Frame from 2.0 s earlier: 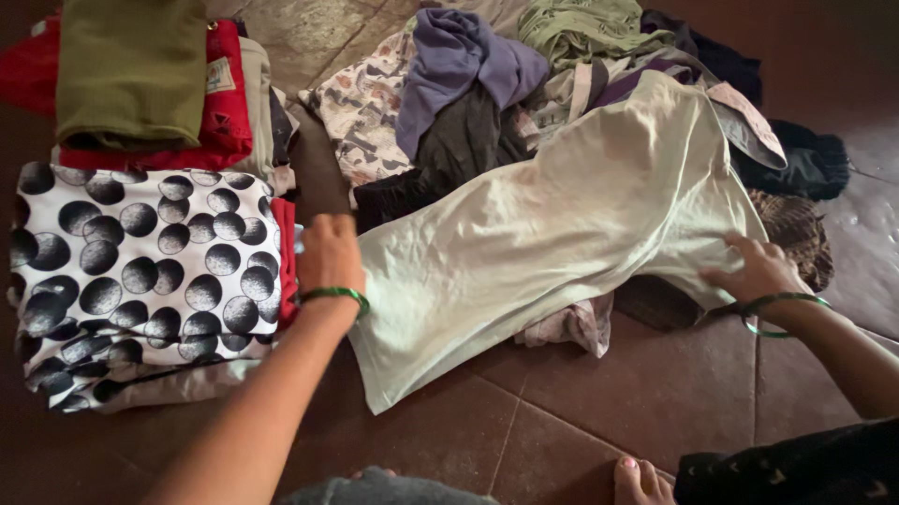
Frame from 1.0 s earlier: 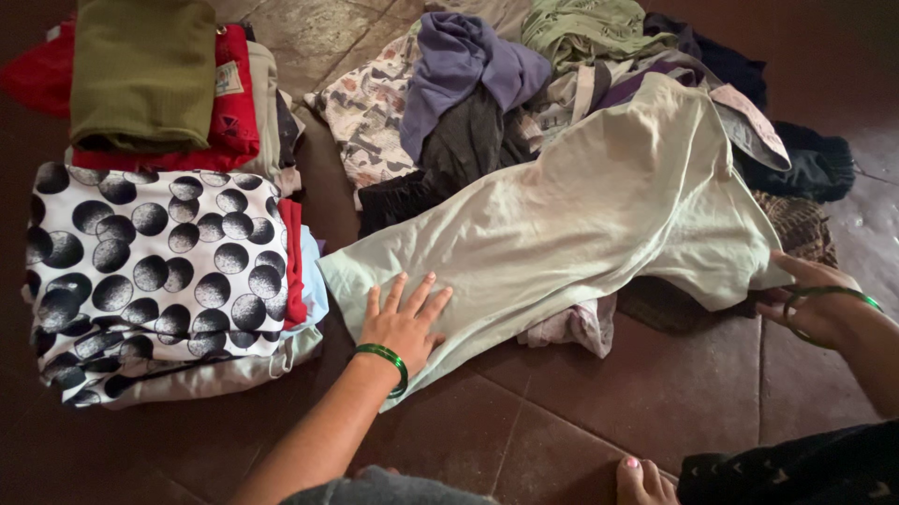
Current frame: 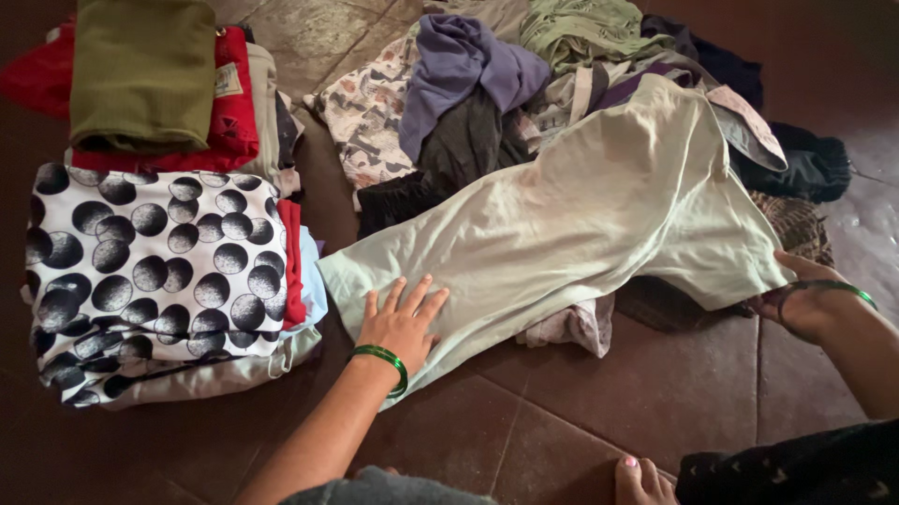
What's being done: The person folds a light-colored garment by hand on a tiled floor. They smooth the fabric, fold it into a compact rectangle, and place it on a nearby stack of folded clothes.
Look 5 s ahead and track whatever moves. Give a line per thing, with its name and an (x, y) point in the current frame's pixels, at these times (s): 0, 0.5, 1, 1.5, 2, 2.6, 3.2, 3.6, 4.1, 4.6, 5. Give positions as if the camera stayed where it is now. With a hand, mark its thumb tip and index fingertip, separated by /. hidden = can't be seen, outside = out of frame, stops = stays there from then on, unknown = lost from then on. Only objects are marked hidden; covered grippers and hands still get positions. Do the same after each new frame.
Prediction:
pale green t-shirt: (555, 236) (553, 236) (540, 239) (522, 246) (521, 244) (518, 245) (518, 245) (520, 241) (493, 253) (473, 266) (472, 270)
left hand: (434, 337)/(444, 289) (434, 337)/(445, 290) (437, 336)/(442, 288) (434, 338)/(444, 290) (436, 335)/(444, 288) (435, 336)/(443, 290) (438, 335)/(444, 289) (436, 336)/(444, 289) (478, 293)/(463, 279) (447, 283)/(442, 279) (439, 282)/(434, 278)
right hand: (779, 253)/(759, 260) (766, 247)/(764, 260) (703, 179)/(723, 162) (608, 198)/(605, 184) (697, 129)/(686, 130) (700, 112)/(682, 106) (678, 104)/(667, 108) (666, 117)/(680, 106) (562, 186)/(592, 123) (514, 291)/(513, 246) (590, 265)/(605, 245)

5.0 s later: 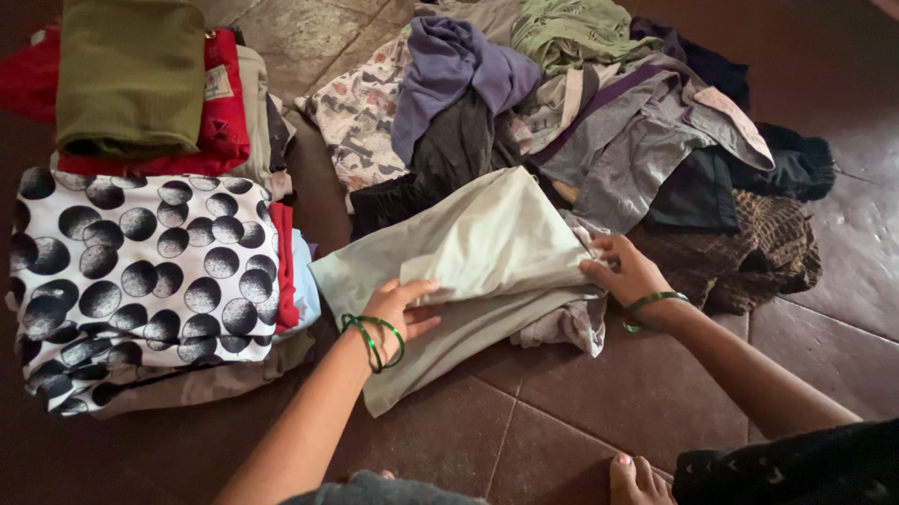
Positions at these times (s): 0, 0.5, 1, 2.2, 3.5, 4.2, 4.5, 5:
pale green t-shirt: (466, 271) (465, 271) (461, 269) (498, 261) (503, 259) (456, 260) (442, 272) (418, 281)
left hand: (434, 283)/(429, 279) (423, 278)/(428, 261) (446, 310)/(459, 286) (445, 343)/(448, 334) (435, 322)/(463, 299) (412, 227)/(460, 242) (429, 245)/(426, 239) (369, 254)/(339, 230)
right hand: (584, 265)/(598, 245) (579, 266)/(582, 253) (563, 246)/(574, 221) (645, 282)/(642, 257) (613, 247)/(605, 240) (502, 286)/(479, 221) (457, 361)/(417, 315) (523, 294)/(514, 273)

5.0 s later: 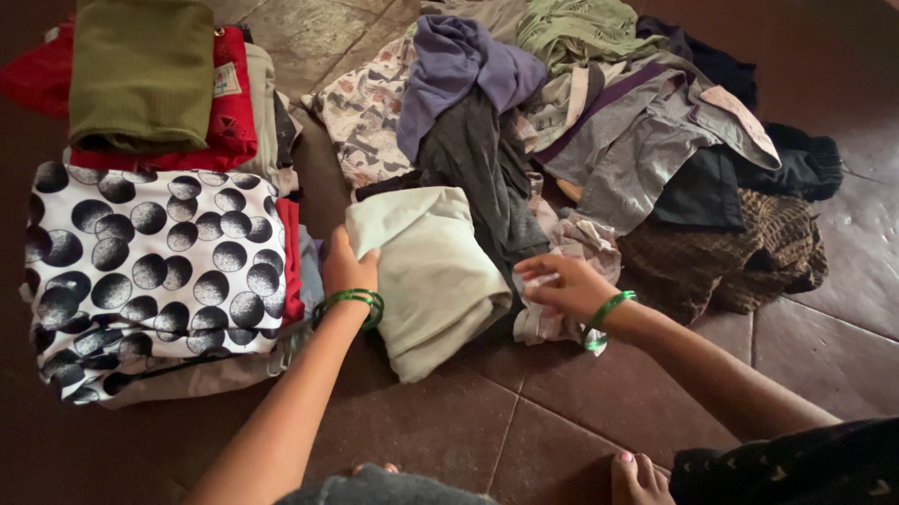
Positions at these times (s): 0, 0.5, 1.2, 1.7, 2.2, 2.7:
pale green t-shirt: (426, 278) (431, 279) (483, 282) (491, 263) (495, 293) (496, 277)
left hand: (377, 251)/(348, 227) (429, 316)/(431, 270) (451, 292)/(506, 223) (397, 254)/(397, 247) (459, 330)/(463, 301) (414, 246)/(426, 244)
right hand: (530, 292)/(521, 271) (480, 313)/(473, 268) (512, 277)/(503, 265) (559, 251)/(558, 225) (555, 233)/(564, 211) (582, 249)/(551, 253)

